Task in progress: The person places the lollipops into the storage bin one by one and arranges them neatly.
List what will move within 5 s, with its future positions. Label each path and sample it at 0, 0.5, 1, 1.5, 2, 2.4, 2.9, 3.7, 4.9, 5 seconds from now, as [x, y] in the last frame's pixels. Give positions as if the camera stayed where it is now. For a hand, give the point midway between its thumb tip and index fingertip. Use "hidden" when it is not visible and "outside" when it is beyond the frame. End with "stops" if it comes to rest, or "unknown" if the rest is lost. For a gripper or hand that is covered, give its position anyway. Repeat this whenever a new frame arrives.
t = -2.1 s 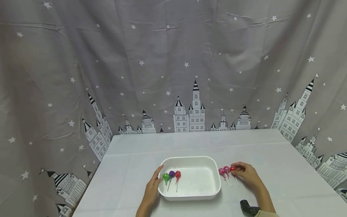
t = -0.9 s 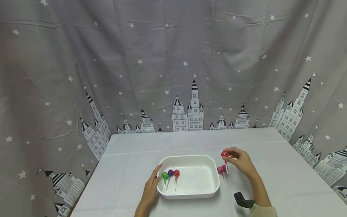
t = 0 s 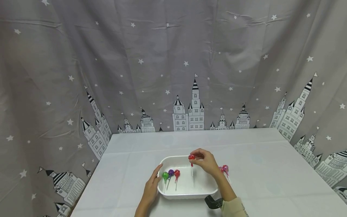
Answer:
red lollipop: [192, 158] [185, 165] [184, 169] [183, 172] stops
right hand: [184, 157] [177, 164] [177, 168] [177, 171] [176, 172] [176, 173] [178, 168] [204, 157] [218, 166] [218, 167]

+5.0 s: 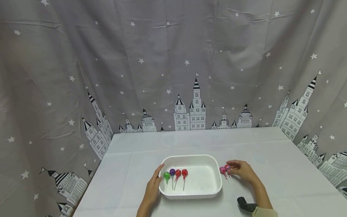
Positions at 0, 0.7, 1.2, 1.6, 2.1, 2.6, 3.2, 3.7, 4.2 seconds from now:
pink lollipop: [227, 168] [228, 169] [230, 168] [229, 165] [223, 160] [205, 159] [191, 164] [191, 168] [192, 171]
right hand: [220, 167] [220, 169] [222, 168] [221, 164] [214, 160] [197, 159] [184, 163] [185, 168] [186, 171]

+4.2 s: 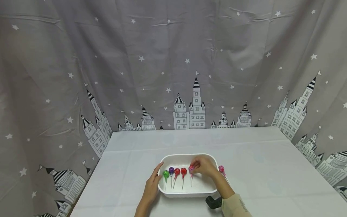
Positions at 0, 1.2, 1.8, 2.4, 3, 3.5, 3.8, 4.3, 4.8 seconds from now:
pink lollipop: [221, 169] [221, 169] [221, 169] [221, 169] [222, 169] [222, 169] [222, 170] [224, 167] [221, 160]
right hand: [185, 169] [183, 169] [195, 161] [215, 157] [214, 167] [214, 168] [214, 168] [216, 166] [213, 160]

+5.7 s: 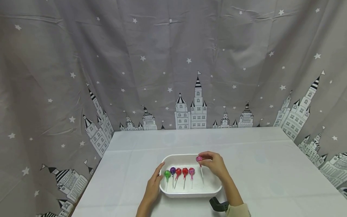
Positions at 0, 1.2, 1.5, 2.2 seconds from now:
pink lollipop: [200, 160] [197, 167] [198, 168] [198, 170]
right hand: [192, 158] [191, 167] [192, 168] [192, 170]

